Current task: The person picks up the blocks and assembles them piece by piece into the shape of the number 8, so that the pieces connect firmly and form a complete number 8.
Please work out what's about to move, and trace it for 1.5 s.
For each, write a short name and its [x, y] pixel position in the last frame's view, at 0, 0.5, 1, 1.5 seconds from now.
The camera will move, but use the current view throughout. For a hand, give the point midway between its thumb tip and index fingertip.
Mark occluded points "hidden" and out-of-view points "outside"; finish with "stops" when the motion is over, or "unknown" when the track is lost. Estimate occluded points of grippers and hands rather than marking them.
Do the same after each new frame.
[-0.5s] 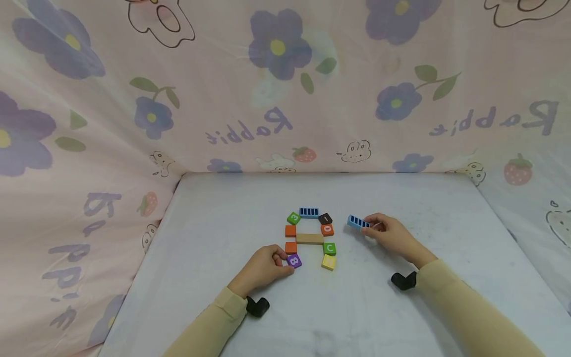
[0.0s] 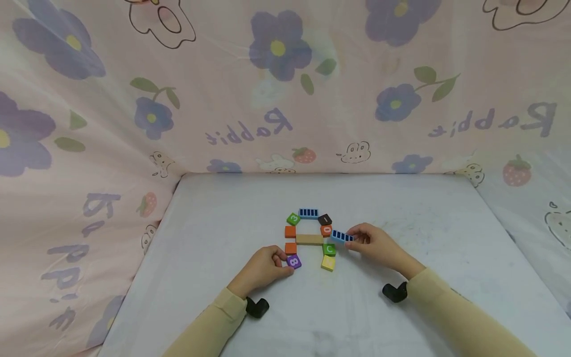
light blue block with dark stripes: [342, 237] [318, 265] [311, 279] hidden
right hand: [350, 242] [327, 271] [318, 282] unknown

